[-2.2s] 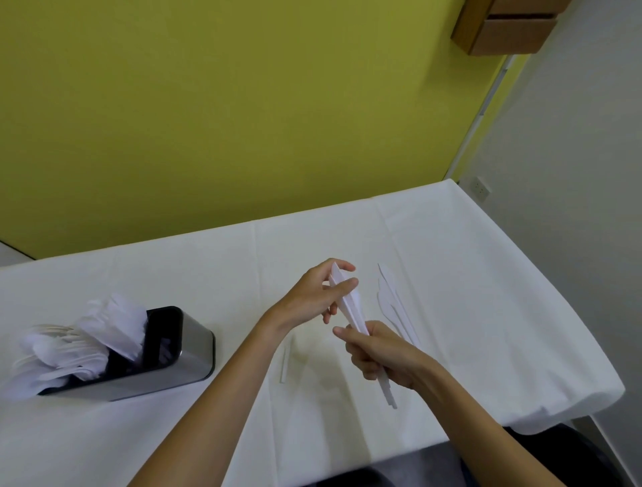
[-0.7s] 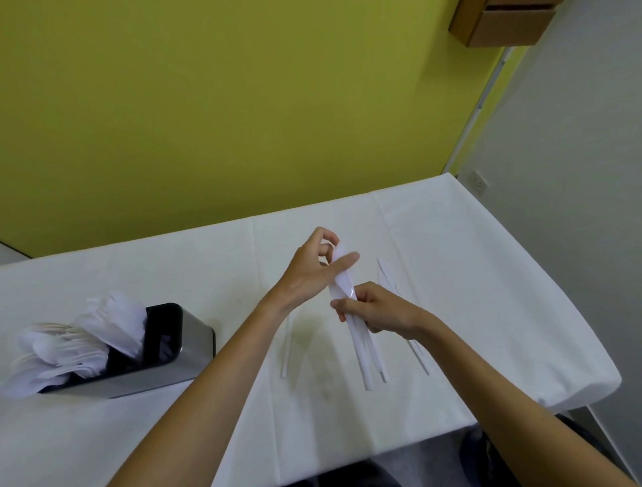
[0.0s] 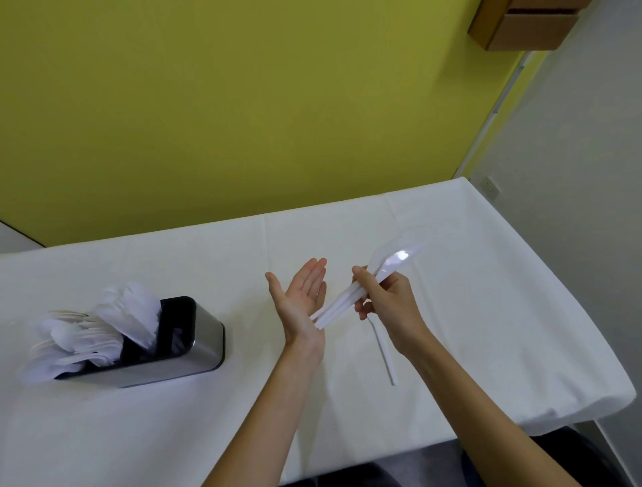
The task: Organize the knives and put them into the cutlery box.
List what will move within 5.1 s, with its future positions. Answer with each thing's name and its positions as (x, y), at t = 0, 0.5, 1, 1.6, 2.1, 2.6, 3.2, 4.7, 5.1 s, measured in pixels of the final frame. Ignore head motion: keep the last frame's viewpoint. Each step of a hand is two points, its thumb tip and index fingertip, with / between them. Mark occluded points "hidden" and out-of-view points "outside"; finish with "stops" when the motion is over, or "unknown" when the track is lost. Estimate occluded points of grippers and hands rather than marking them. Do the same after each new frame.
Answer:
bundle of white plastic knives: (365, 284) (337, 267) (169, 298) (144, 330) (86, 338) (86, 338) hidden hidden hidden
single white plastic knife: (293, 334) (293, 334) (293, 334) (293, 334) (293, 334) (293, 334) (293, 334) hidden (343, 333)
single white plastic knife: (380, 343) (380, 343) (380, 343) (380, 343) (380, 343) (380, 343) hidden (374, 337) (347, 332)
left hand: (273, 269)/(321, 257) (217, 245)/(260, 230) (4, 282)/(53, 266) (38, 292)/(86, 304) (26, 296)/(84, 305) (17, 291)/(76, 292) (262, 233)/(264, 230) (372, 305)/(361, 308) (337, 301)/(346, 303)
right hand: (353, 267)/(351, 286) (325, 252)/(319, 273) (149, 297)/(145, 309) (120, 349)/(142, 323) (92, 311)/(100, 287) (64, 354)/(92, 286) (356, 304)/(368, 276) (427, 318)/(431, 325) (418, 327)/(421, 324)

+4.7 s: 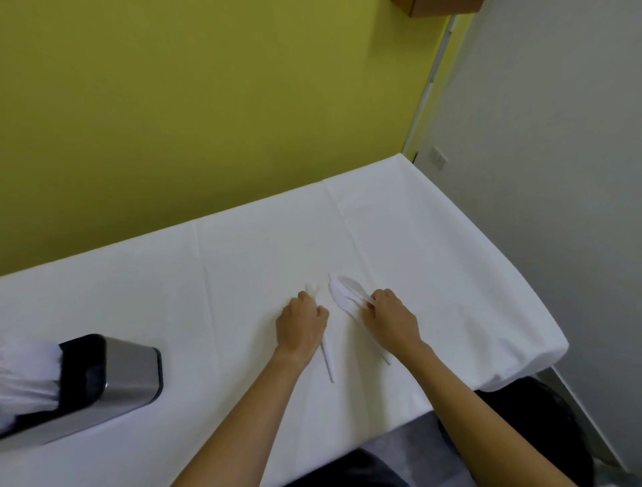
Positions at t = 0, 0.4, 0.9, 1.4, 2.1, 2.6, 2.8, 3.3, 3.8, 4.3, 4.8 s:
single white plastic knife: hidden (285, 338) (280, 316) (284, 310) (296, 304) (300, 303) (303, 307) (312, 322) (321, 320) (325, 318) (321, 328)
single white plastic knife: (321, 334) (291, 336) (282, 314) (285, 308) (297, 307) (303, 305) (305, 312) (313, 324) (321, 322) (324, 320) (320, 329)
small bunch of white plastic knives: (358, 309) (364, 308) (361, 309) (354, 316) (332, 330) (335, 326) (336, 324) (337, 320) (328, 323) (330, 317) (325, 327)
left hand: (317, 302)/(306, 306) (278, 304)/(288, 304) (275, 269)/(279, 294) (280, 273)/(289, 283) (295, 274)/(300, 279) (297, 262)/(281, 249) (285, 261)/(288, 259) (308, 269)/(303, 258) (319, 276)/(313, 257) (319, 272)/(316, 262) (325, 277)/(315, 274)
right hand: (374, 306)/(377, 312) (365, 316)/(367, 313) (375, 314)/(369, 318) (341, 308)/(342, 324) (323, 321)/(310, 334) (324, 312)/(320, 334) (328, 318)/(325, 333) (325, 316)/(313, 324) (307, 321)/(326, 335) (311, 313)/(314, 313) (306, 321)/(322, 334)

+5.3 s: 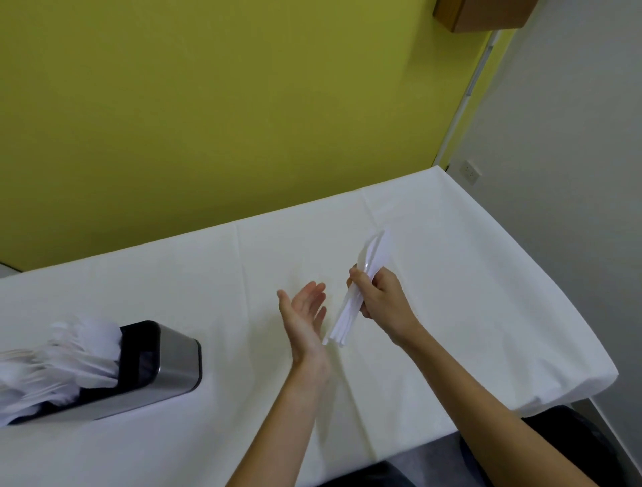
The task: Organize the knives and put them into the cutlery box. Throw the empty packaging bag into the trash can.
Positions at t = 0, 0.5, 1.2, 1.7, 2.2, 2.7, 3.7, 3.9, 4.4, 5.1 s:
single white plastic knife: (357, 288) (343, 294) (131, 323) (106, 362) hidden hidden hidden hidden hidden hidden
single white plastic knife: (357, 288) (343, 294) (131, 323) (106, 362) hidden hidden hidden hidden hidden hidden
small bunch of white plastic knives: (359, 288) (344, 293) (133, 323) (107, 362) (64, 380) hidden hidden hidden hidden hidden
steel and black cutlery box: (118, 376) (118, 376) (118, 376) (118, 376) (118, 376) (118, 376) (108, 360) (92, 302) (103, 283) (95, 287)
left hand: (283, 290)/(320, 282) (239, 289)/(286, 269) outside outside/(9, 335) outside/(32, 337) outside/(39, 340) (16, 358)/(50, 351) outside/(31, 294) (7, 278)/(57, 266) outside
right hand: (351, 268)/(357, 291) (332, 285)/(326, 303) (115, 320)/(108, 340) (92, 364)/(67, 381) (50, 400)/(82, 339) (6, 393)/(54, 329) (137, 373)/(151, 322) (120, 316)/(137, 270) (133, 293)/(152, 253) (2, 437)/(18, 408)

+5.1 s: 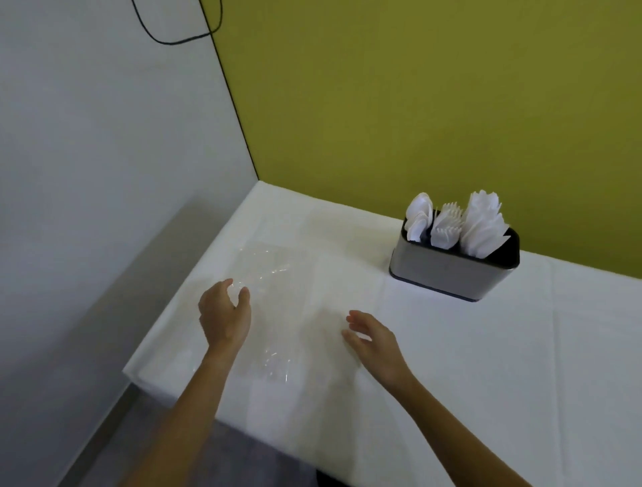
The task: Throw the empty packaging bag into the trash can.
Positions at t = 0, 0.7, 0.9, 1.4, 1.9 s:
clear plastic packaging bag: (267, 313) (261, 335) (282, 350) (504, 478) outside
left hand: (243, 290)/(231, 283) (240, 320)/(229, 327) (262, 330)/(246, 340) (463, 431)/(430, 432) outside
right hand: (343, 332)/(348, 315) (296, 324)/(298, 325) (319, 337)/(326, 335) outside outside

